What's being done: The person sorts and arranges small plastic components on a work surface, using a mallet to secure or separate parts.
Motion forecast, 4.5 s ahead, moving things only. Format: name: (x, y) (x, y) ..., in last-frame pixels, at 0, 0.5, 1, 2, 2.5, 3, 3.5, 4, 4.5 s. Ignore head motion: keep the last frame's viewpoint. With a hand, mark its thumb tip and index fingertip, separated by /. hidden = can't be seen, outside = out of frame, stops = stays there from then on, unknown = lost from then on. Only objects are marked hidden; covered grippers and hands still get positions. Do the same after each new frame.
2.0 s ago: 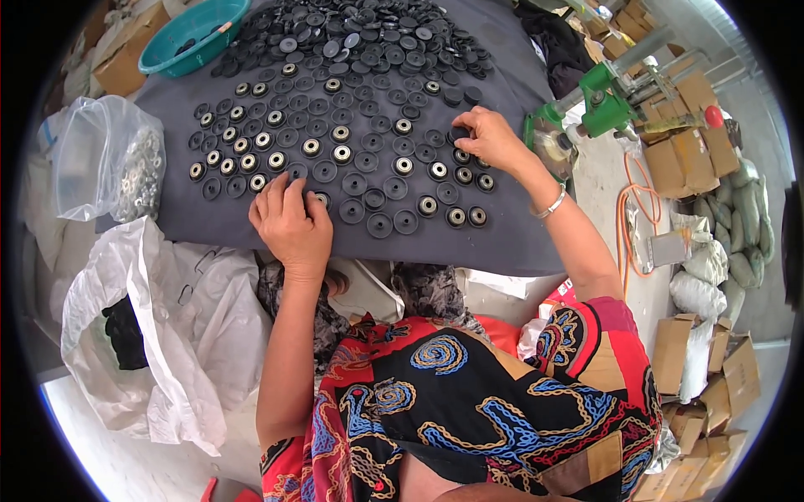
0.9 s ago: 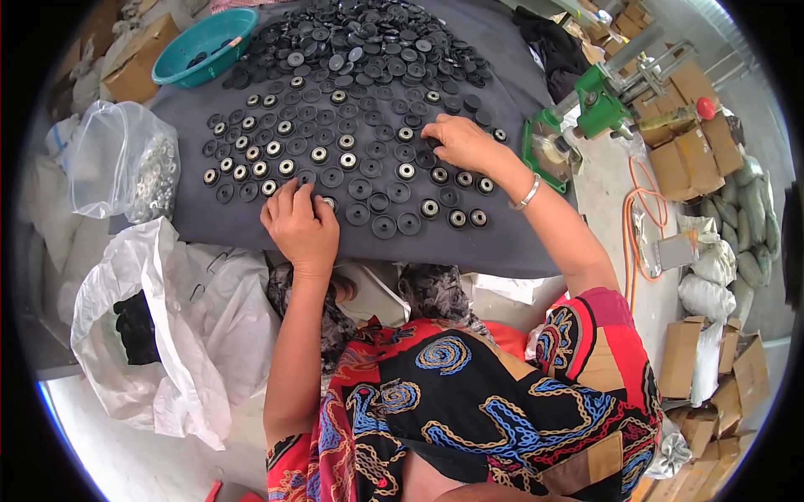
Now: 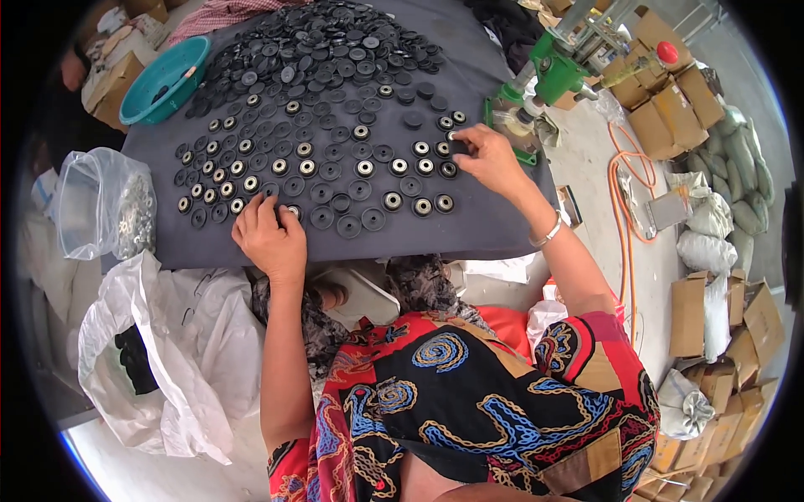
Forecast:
black plastic disc: (459, 147) (426, 142) stops
black plastic disc: (367, 117) (367, 117) (376, 110) (436, 98) (477, 154) (463, 155) (463, 115) (461, 103) hidden
right hand: (457, 160)/(456, 140) (424, 152)/(422, 135) (386, 119)/(373, 107) (429, 111)/(431, 94) (475, 166)/(476, 152) (464, 163)/(464, 146) (463, 122)/(461, 107) (461, 111)/(461, 99) (390, 102)/(383, 93)

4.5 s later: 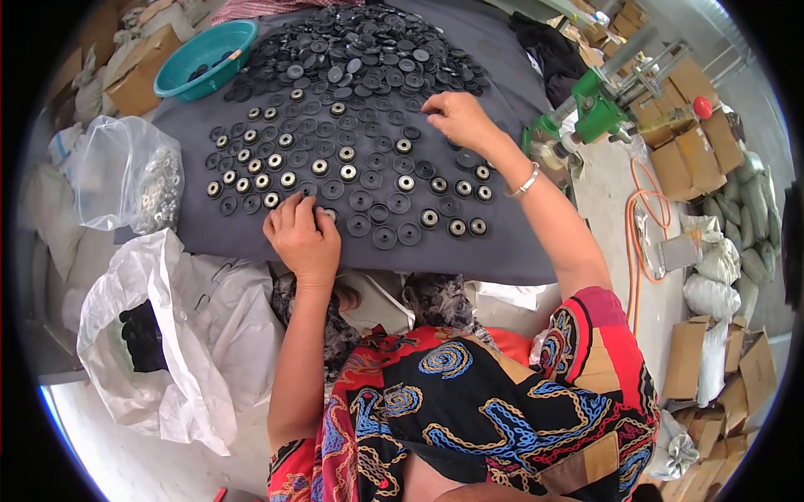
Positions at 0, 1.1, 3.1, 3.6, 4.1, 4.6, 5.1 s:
clear plastic bag of metal bearings: (128, 174) (115, 199) (144, 182) stops
black wheel with metal bearing: hidden hidden hidden (402, 274) (423, 263) (463, 254) (493, 157)
left hand: (316, 209)/(312, 198) (324, 215)/(314, 202) (316, 216)/(340, 204) (399, 239)/(412, 253) (421, 249)/(423, 271) (374, 219)/(376, 229) (302, 195)/(303, 182)
right hand: (435, 118)/(429, 107) (95, 186)/(94, 186) (338, 247)/(337, 237) (416, 261)/(417, 253) (427, 272)/(424, 260) (464, 265)/(464, 245) (491, 166)/(490, 154)

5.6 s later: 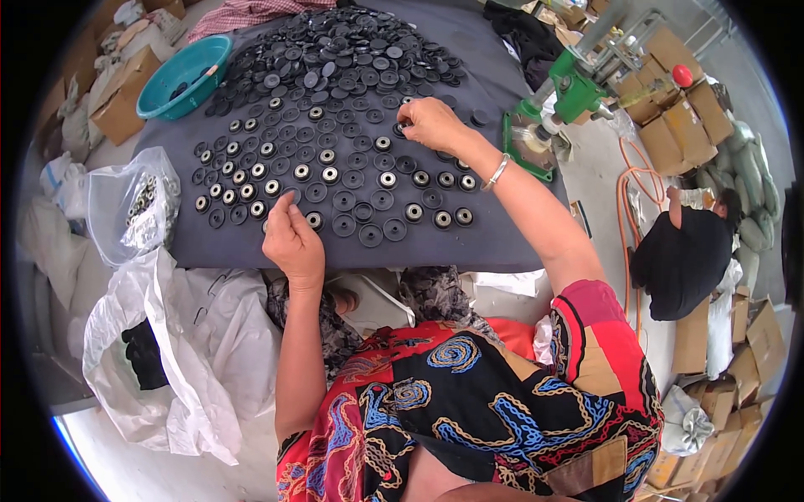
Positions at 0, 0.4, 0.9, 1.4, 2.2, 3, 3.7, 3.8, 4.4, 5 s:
black plastic disc: (394, 230) (394, 230) (394, 230) (394, 230) (394, 230) (394, 230) (394, 230) (394, 230) (393, 223) (470, 221)
left hand: (290, 205)/(289, 194) (292, 208)/(291, 195) (290, 205)/(289, 192) (348, 232)/(378, 226) (395, 257)/(401, 247) (294, 279)/(292, 270) (295, 276)/(291, 266) (293, 277)/(289, 267) (289, 273)/(284, 262) (285, 273)/(280, 263)
right hand: (406, 132)/(401, 122) (407, 130)/(400, 122) (407, 129)/(403, 125) (386, 272)/(374, 255) (407, 269)/(399, 256) (415, 139)/(399, 116) (410, 140)/(402, 124) (411, 139)/(404, 124) (392, 234)/(395, 230) (459, 228)/(463, 213)

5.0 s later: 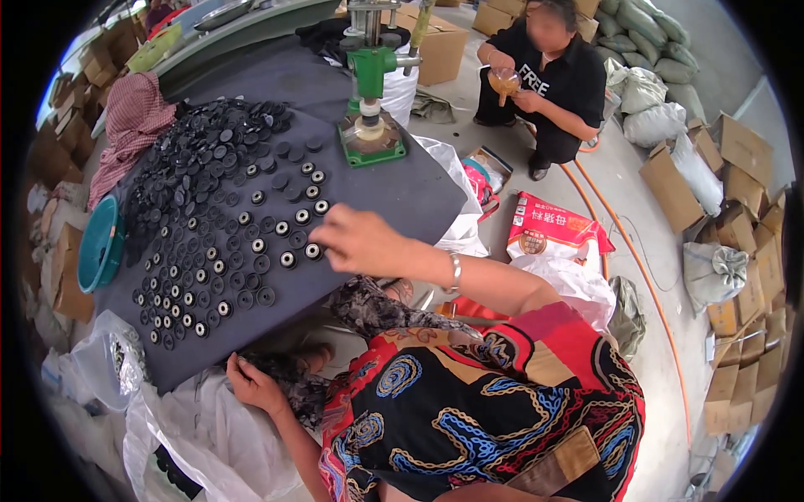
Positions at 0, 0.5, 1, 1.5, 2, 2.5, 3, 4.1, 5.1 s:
black plastic disc: (322, 247) (321, 223) (321, 201) (268, 200) (262, 187) (263, 189) hidden (254, 198) (254, 198)
black plastic disc: (266, 225) (266, 225) (266, 225) (266, 225) (266, 225) (266, 225) (267, 222) (348, 194) hidden
right hand: (331, 253)/(323, 240) (394, 231)/(390, 220) (332, 208)/(321, 192) (277, 210)/(266, 197) (270, 190)/(258, 181) (273, 191)/(260, 182) (272, 213)/(261, 197) (357, 203)/(347, 186) (305, 233)/(302, 217)

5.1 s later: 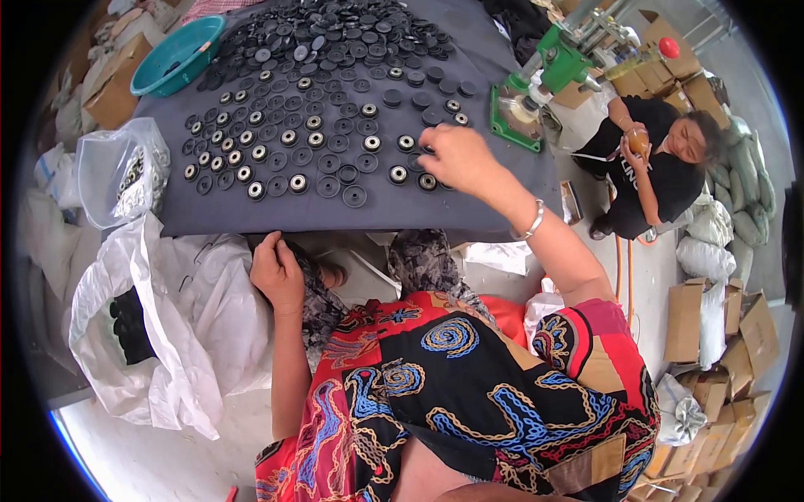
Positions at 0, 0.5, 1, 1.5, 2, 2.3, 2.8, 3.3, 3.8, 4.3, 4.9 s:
black plastic disc: (417, 163) (432, 153) (484, 170) (458, 148) stops
black plastic disc: (354, 196) (354, 196) (354, 196) (354, 196) (354, 196) (354, 196) (403, 213) (402, 172) stops
black plastic disc: (367, 163) (367, 163) (367, 163) (367, 163) (367, 163) (367, 163) (367, 163) (367, 163) (367, 163) (366, 160) (462, 149)
right hand: (423, 160)/(427, 145) (428, 157)/(427, 146) (481, 182)/(480, 165) (456, 159)/(457, 138) (433, 163)/(435, 141) (350, 213)/(364, 189) (393, 219)/(393, 198) (402, 182)/(402, 159) (401, 180)/(402, 156) (371, 166)/(372, 164) (468, 150)/(460, 140)

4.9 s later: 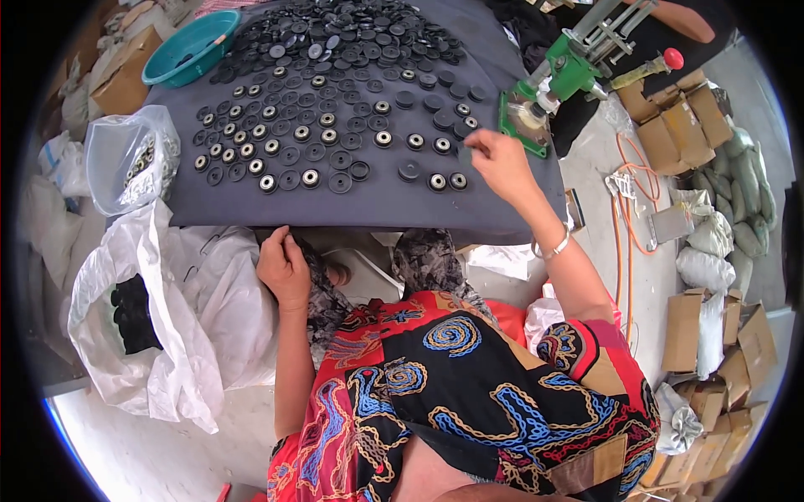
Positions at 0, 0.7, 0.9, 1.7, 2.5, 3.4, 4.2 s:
black plastic disc: (470, 151) (453, 179) (441, 181) stops
left hand: (286, 237)/(285, 229) (284, 238)/(281, 229) (284, 238)/(282, 229) (287, 238)/(285, 228) (330, 249)/(323, 233) (282, 241)/(275, 226) (281, 242)/(276, 230)
right hand: (476, 152)/(468, 142) (454, 193)/(451, 171) (440, 191)/(438, 168) (366, 179)/(366, 171) (341, 265)/(341, 256) (371, 178)/(369, 170) (339, 213)/(340, 205)

